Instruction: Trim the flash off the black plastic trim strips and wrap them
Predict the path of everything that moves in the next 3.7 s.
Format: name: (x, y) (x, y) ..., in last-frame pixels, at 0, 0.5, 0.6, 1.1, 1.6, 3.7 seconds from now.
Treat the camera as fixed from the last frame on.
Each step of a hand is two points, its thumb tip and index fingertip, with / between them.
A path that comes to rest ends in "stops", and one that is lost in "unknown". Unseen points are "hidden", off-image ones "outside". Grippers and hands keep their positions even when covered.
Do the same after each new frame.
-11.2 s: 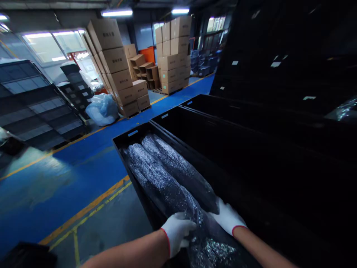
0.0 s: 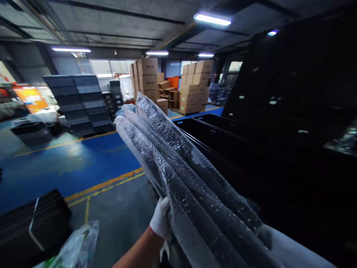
bundle of bubble-wrapped black trim strips: (192, 190) (193, 145) (191, 145) (186, 149) (187, 152) hidden
left hand: (172, 198)/(178, 194) (181, 142)/(183, 146) (181, 142)/(181, 146) (172, 144)/(178, 142) (175, 143)/(176, 145) unknown

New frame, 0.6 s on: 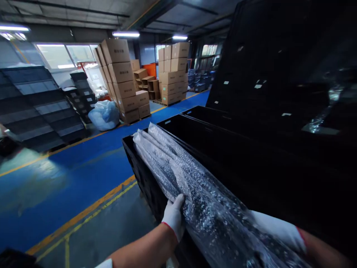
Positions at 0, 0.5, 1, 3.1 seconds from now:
bundle of bubble-wrapped black trim strips: (204, 197) (188, 186) (190, 187) hidden
left hand: (185, 196)/(183, 194) (165, 183)/(173, 174) (168, 170)/(170, 172) unknown

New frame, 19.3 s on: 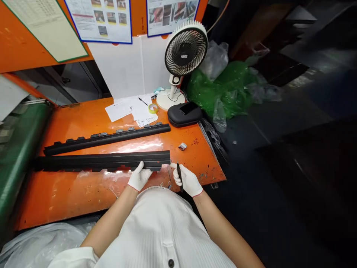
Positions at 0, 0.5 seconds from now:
left hand: (143, 161)/(147, 157) (132, 166)/(135, 157)

